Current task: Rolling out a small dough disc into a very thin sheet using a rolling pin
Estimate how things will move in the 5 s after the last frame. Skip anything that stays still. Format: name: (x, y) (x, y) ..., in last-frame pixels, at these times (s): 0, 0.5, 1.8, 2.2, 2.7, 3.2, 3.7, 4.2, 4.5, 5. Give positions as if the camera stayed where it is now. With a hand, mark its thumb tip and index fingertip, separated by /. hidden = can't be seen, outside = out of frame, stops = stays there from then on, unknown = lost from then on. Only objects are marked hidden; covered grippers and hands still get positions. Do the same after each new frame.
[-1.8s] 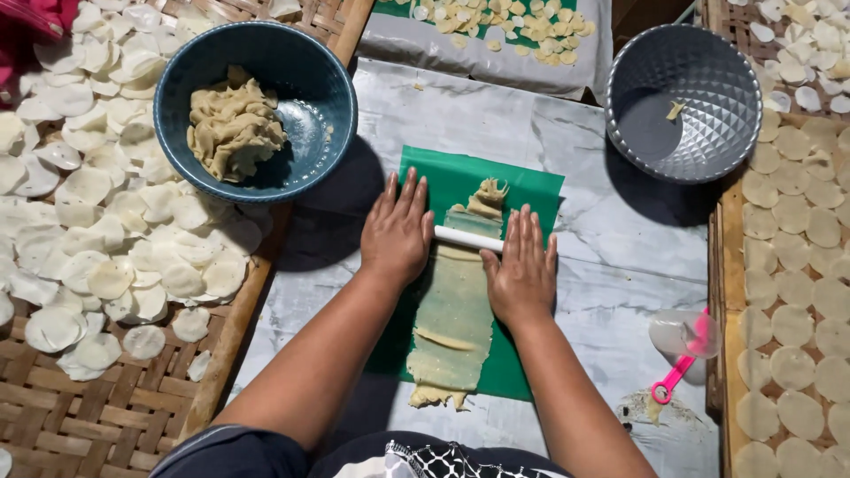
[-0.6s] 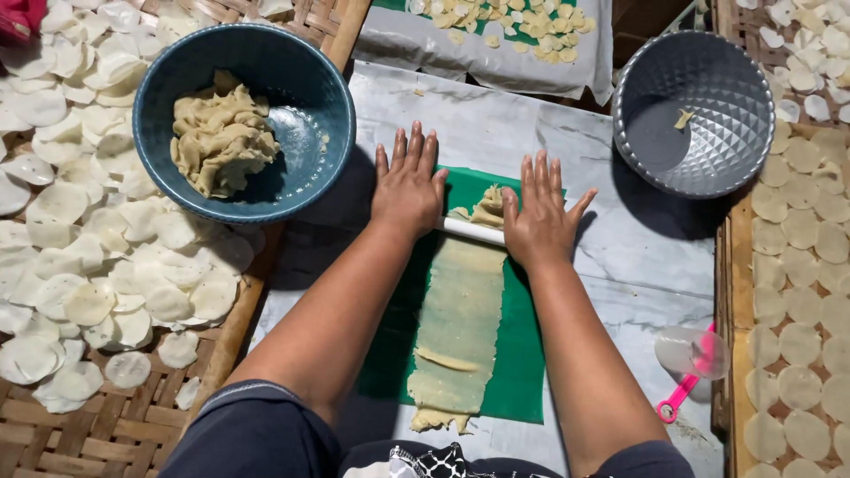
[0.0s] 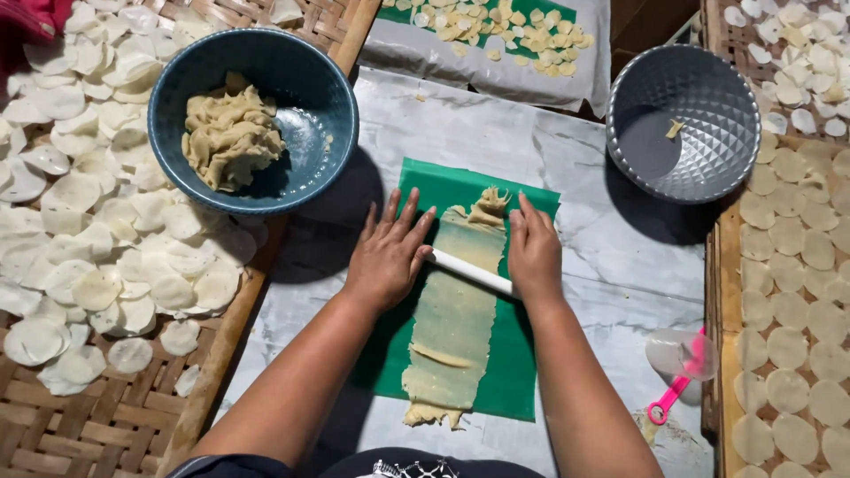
white rolling pin: (462, 268) (452, 277) (463, 236) (468, 243) (475, 222) (467, 221) (467, 202) (463, 234) (472, 209) (480, 189)
left hand: (430, 251)/(431, 213) (429, 268)/(434, 251) (444, 206)/(431, 167) (445, 227)/(441, 186) (447, 206)/(443, 170) (443, 195)/(436, 157) (449, 159)/(435, 122) (422, 246)/(431, 221) (431, 209)/(447, 194) (459, 163)/(458, 139)
right hand: (515, 223)/(519, 199) (483, 248)/(487, 246) (486, 225)/(516, 192) (498, 258)/(502, 232) (497, 229)/(523, 195) (489, 227)/(520, 192) (487, 189)/(518, 151) (494, 250)/(502, 220) (518, 236)/(512, 206) (499, 198)/(521, 169)

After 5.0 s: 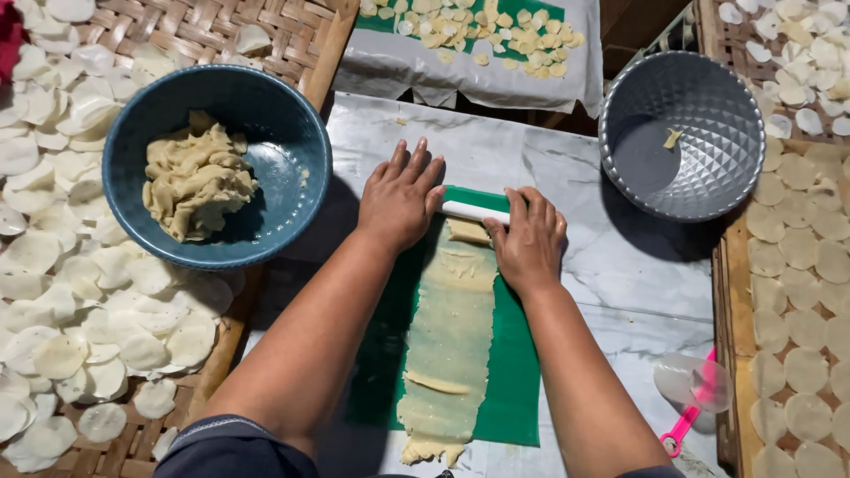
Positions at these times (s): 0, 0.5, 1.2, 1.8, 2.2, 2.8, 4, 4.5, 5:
white rolling pin: (469, 211) (486, 208) (470, 240) (482, 234) (471, 231) (476, 243) (474, 266) (474, 238) (464, 253)
green plastic sheet: (457, 309) (453, 314) (458, 337) stops
long thin dough strip: (450, 335) (437, 322) (453, 342) stops
left hand: (445, 187)/(444, 159) (424, 260)/(407, 212) (461, 228)/(463, 200) (465, 176)/(455, 141) (456, 224)/(457, 185) (489, 217)/(498, 184) (449, 275)/(451, 231) (450, 209)/(437, 170) (445, 247)/(436, 203)
right hand: (490, 220)/(513, 187) (525, 253)/(529, 240) (512, 281)/(506, 251) (514, 251)/(535, 228) (498, 258)/(515, 219) (510, 293)/(513, 260) (518, 279)/(509, 259) (496, 233)/(522, 198) (517, 263)/(509, 254)

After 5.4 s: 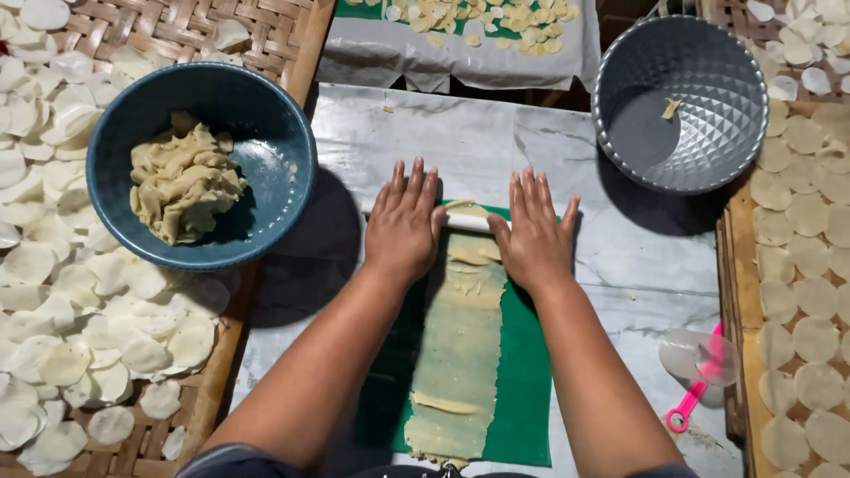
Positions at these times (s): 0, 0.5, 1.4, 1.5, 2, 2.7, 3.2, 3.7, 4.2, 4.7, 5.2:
white rolling pin: (460, 220) (463, 239) (463, 244) (451, 257) (446, 268) (432, 301) (425, 317) (434, 374) (423, 441) (440, 388) (446, 414)
green plastic sheet: (461, 328) (461, 328) (461, 328) (461, 328) (461, 328) (461, 328) (461, 328) (461, 328) (461, 328) (451, 321) (457, 357)
long thin dough strip: (460, 332) (460, 332) (460, 332) (460, 332) (460, 332) (460, 332) (460, 332) (460, 332) (460, 332) (450, 323) (453, 354)
left hand: (444, 210)/(434, 170) (440, 249)/(446, 212) (436, 219)/(420, 175) (431, 251)/(419, 206) (430, 276)/(422, 232) (422, 284)/(406, 236) (418, 278)/(405, 229) (408, 344)/(395, 297) (405, 461)/(402, 408) (409, 405)/(418, 370) (410, 398)/(395, 349)
right hand: (491, 217)/(516, 176) (518, 260)/(511, 236) (491, 244)/(519, 199) (488, 276)/(512, 232) (496, 297)/(490, 275) (461, 314)/(499, 266) (484, 287)/(509, 250) (486, 346)/(503, 307) outside/(505, 433) (544, 445)/(514, 409) (498, 396)/(520, 357)

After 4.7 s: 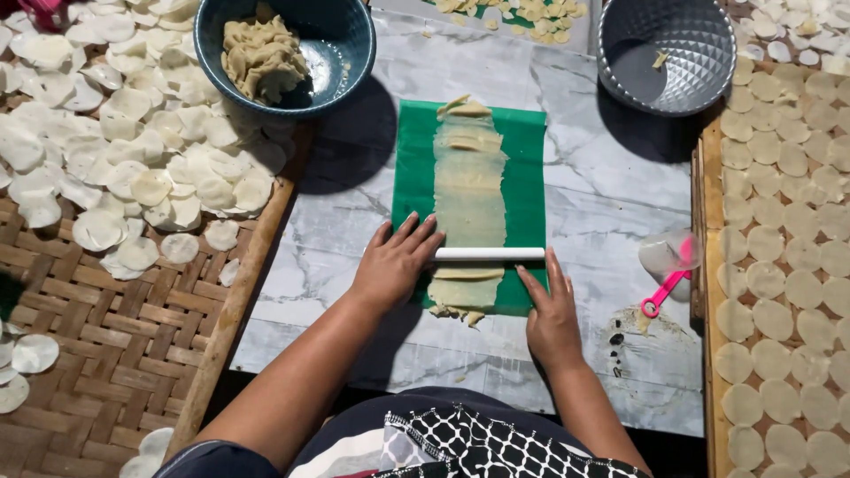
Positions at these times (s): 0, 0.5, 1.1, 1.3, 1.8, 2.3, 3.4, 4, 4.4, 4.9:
white rolling pin: (458, 254) (461, 271) (454, 275) (452, 292) (454, 294) (455, 311) (457, 302) (455, 255) (460, 202) (459, 175)
left hand: (430, 268)/(441, 236) (436, 248)/(425, 212) (442, 291)/(439, 235) (433, 276)/(435, 243) (426, 273)/(422, 233) (419, 311)/(416, 269) (424, 329)/(423, 288) (431, 269)/(419, 227) (440, 171)/(427, 142) (439, 159)/(444, 132)
right hand: (541, 307)/(519, 270) (506, 263)/(526, 232) (511, 295)/(502, 278) (506, 322)/(499, 294) (487, 316)/(506, 276) (467, 345)/(489, 299) (486, 340)/(494, 299) (485, 282)/(502, 243) (484, 184)/(501, 153) (499, 170)/(503, 161)

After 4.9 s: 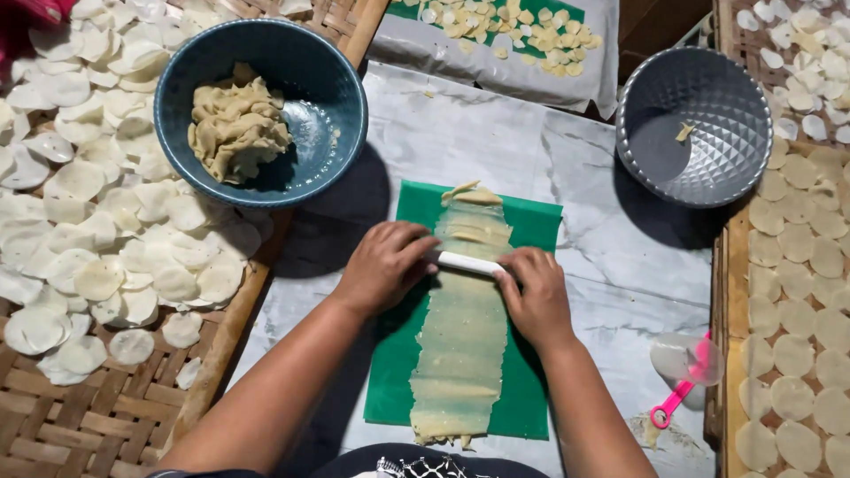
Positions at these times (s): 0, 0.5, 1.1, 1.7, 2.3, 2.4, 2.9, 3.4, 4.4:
white rolling pin: (454, 260) (461, 228) (461, 212) (461, 215) (577, 271) (590, 293) (596, 309) stops
left hand: (432, 253)/(438, 226) (452, 223)/(458, 193) (453, 189)/(450, 160) (448, 189)/(437, 151) (412, 363)/(408, 314) (392, 392)/(387, 343) (236, 357)/(186, 308) (256, 177)/(210, 39) (231, 128)/(242, 88)
right hand: (499, 264)/(504, 252) (488, 238)/(504, 199) (483, 212)/(511, 177) (486, 226)/(512, 187) (577, 335)/(592, 309) (592, 355)/(612, 333) (485, 293)/(483, 296) (250, 172)/(245, 107) (283, 87)/(292, 74)

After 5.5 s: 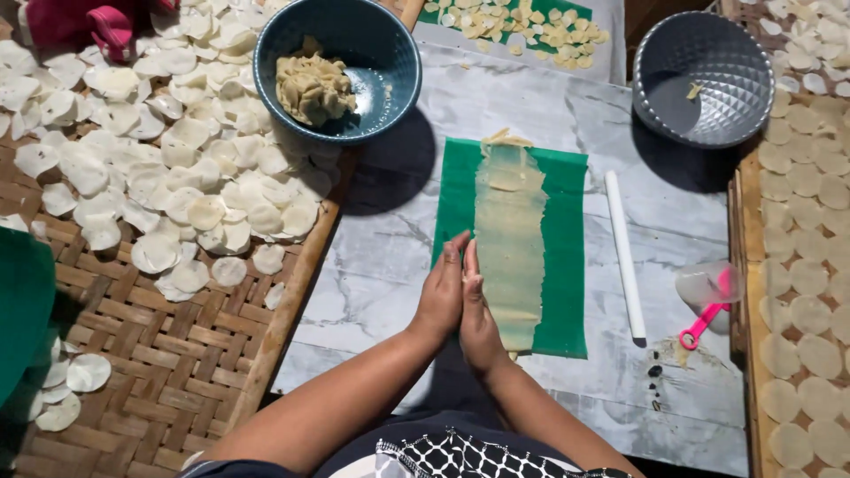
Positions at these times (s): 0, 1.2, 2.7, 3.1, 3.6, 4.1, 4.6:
white rolling pin: (624, 255) (612, 247) (484, 280) (463, 273) (456, 279) (454, 286) (460, 255)
left hand: (454, 251)/(469, 230) (464, 228)/(433, 202) (445, 263)/(436, 226) (435, 249)/(432, 213) (430, 250)/(428, 209) (434, 252)/(425, 212) (439, 235)/(437, 198)
right hand: (479, 260)/(470, 233) (623, 299)/(633, 281) (503, 301)/(523, 259) (507, 296)/(510, 279) (485, 286)/(509, 254) (484, 283)/(511, 251) (489, 279)/(493, 253)

